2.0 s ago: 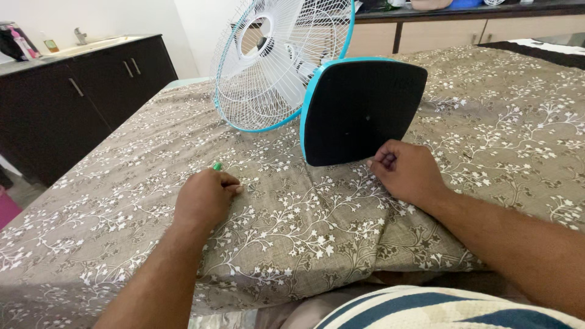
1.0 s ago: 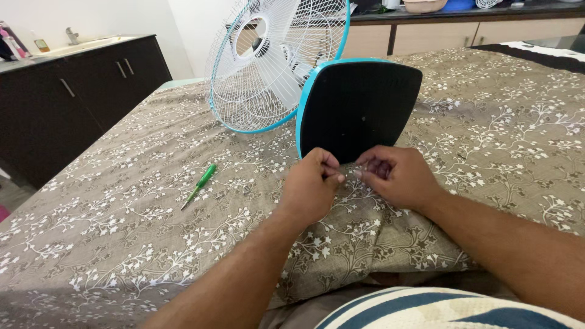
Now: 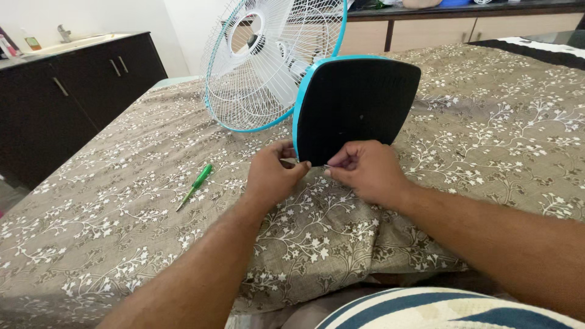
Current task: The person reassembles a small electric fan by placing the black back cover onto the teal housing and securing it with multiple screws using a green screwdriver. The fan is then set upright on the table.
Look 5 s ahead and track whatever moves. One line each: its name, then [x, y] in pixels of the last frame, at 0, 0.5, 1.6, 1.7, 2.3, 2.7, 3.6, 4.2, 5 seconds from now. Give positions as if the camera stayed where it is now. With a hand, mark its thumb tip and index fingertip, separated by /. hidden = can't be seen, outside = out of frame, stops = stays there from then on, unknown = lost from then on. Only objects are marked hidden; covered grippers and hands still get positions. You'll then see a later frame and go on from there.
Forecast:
small silver screw: [325, 166] [309, 164] stops
left hand: [308, 166]/[300, 148] [306, 166]/[305, 157] [307, 165]/[305, 159] [307, 164]/[305, 158] [308, 163]/[306, 154] [285, 175]/[282, 157] [251, 189]/[245, 191] [323, 170]/[313, 142] [331, 128]/[318, 100]
right hand: [331, 172]/[334, 167] [315, 164]/[312, 164] [312, 161]/[317, 169] [312, 162]/[317, 168] [313, 161]/[318, 169] [319, 168]/[319, 170] [319, 170]/[320, 173] [324, 163]/[322, 169] [360, 123]/[357, 123]

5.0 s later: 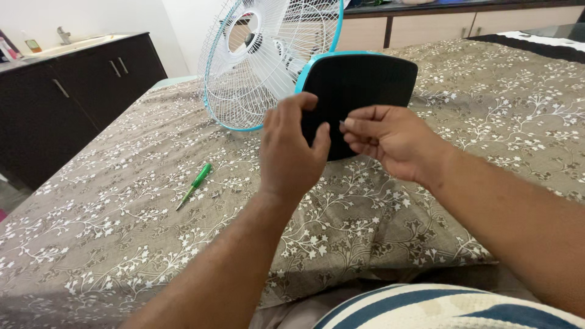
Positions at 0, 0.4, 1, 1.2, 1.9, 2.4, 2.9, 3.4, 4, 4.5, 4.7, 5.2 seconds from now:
small silver screw: [342, 122] [324, 72] [318, 72] stops
small silver screw: hidden hidden hidden hidden hidden hidden [337, 173] [398, 112] [415, 71] stops
left hand: [325, 127]/[311, 100] [318, 88]/[301, 56] [316, 90]/[306, 61] [312, 99]/[301, 62] [236, 193]/[237, 189] [257, 191]/[253, 192] [335, 172]/[334, 181] [324, 147]/[282, 122] [317, 149]/[299, 137] [317, 148]/[300, 135] [317, 147]/[301, 134] [319, 148]/[303, 139]
right hand: [354, 121]/[352, 121] [331, 73]/[334, 72] [320, 74]/[333, 83] [324, 72]/[334, 86] [324, 186]/[335, 186] [327, 188]/[337, 188] [336, 179]/[336, 173] [407, 114]/[399, 113] [417, 72]/[416, 72] [416, 70]/[419, 69] [414, 72]/[412, 64] [415, 77]/[405, 77]

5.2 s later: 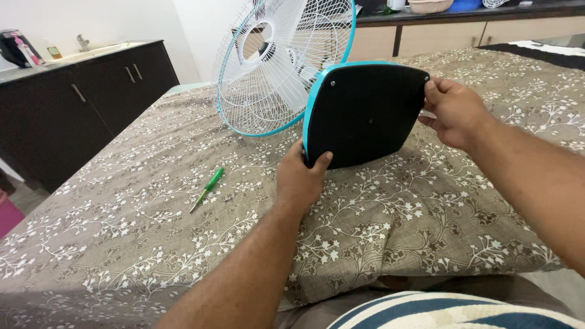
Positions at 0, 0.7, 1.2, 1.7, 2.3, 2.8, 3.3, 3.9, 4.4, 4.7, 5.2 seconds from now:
small silver screw: [228, 198] hidden hidden [341, 184] [357, 170] [398, 152] stops
left hand: [330, 154]/[314, 145] [233, 173]/[228, 166] [232, 199]/[226, 202] [339, 185]/[326, 187] [352, 166]/[331, 170] [325, 172]/[300, 144] [322, 169]/[305, 141] [322, 167]/[303, 143] [320, 167]/[309, 145] [320, 166]/[314, 157] [320, 167]/[315, 156]
right hand: [425, 85]/[416, 85] [379, 147]/[385, 152] [377, 150]/[382, 155] [357, 180]/[352, 165] [362, 172]/[360, 166] [402, 157]/[405, 152] [400, 156]/[405, 153] [397, 156]/[408, 148] [399, 151]/[391, 134] [399, 152]/[394, 137] [401, 153]/[392, 131]

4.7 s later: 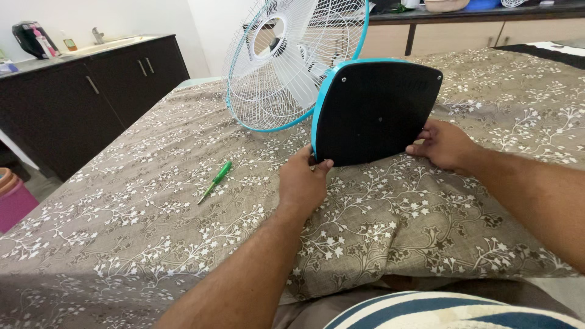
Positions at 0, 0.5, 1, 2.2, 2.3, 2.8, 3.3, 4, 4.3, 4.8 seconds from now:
green screwdriver: [217, 180] [217, 180] [217, 180] [375, 194] [371, 186] [356, 188] [356, 189] [352, 176] [348, 176] [350, 183]
left hand: [330, 161]/[324, 153] [331, 162]/[326, 152] [331, 164]/[325, 155] [346, 185]/[349, 185] [350, 182]/[349, 171] [327, 165]/[326, 147] [328, 164]/[328, 152] [324, 163]/[322, 153] stops
right hand: [411, 151]/[406, 135] [412, 152]/[404, 130] [412, 154]/[405, 133] [363, 170]/[355, 189] [355, 176]/[346, 193] [351, 182]/[339, 190] [354, 179]/[340, 190] [349, 165]/[344, 177] [342, 167]/[339, 176] [343, 170]/[337, 178]

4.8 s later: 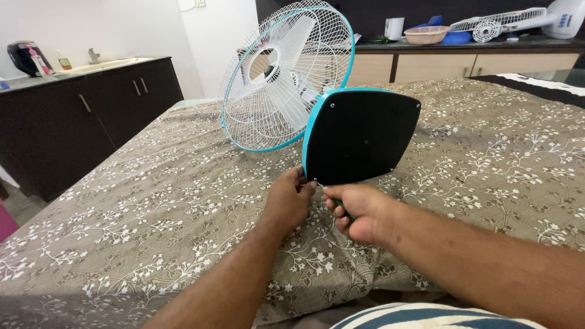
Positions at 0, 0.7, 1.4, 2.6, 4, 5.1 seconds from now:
green screwdriver: [336, 200] [336, 199] [335, 198] [337, 202] [334, 200] [353, 122]
left hand: [314, 184]/[311, 173] [314, 183]/[311, 173] [314, 184]/[313, 173] [315, 181]/[313, 175] [314, 187]/[310, 177] [329, 113]/[313, 90]
right hand: [331, 189]/[326, 196] [331, 185]/[322, 194] [335, 185]/[326, 193] [331, 192]/[329, 197] [329, 188]/[324, 195] [352, 129]/[347, 128]

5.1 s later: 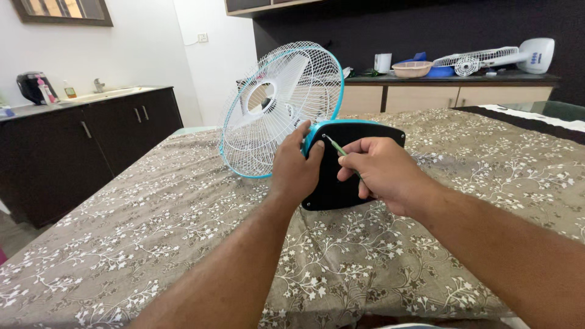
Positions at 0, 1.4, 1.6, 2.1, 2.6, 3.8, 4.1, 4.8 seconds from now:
green screwdriver: [343, 154] [342, 148] [349, 152] [346, 144] [341, 146] [343, 148] [347, 153] [424, 158]
left hand: [321, 143]/[307, 123] [320, 132]/[313, 123] [320, 134]/[314, 123] [321, 135]/[313, 124] [321, 136]/[313, 124] [321, 137]/[313, 125] [322, 138]/[314, 127] [399, 163]/[401, 147]
right hand: [342, 159]/[338, 158] [341, 146]/[336, 154] [348, 141]/[339, 149] [344, 145]/[352, 146] [341, 140]/[347, 148] [338, 143]/[343, 155] [343, 144]/[337, 150] [421, 152]/[415, 155]

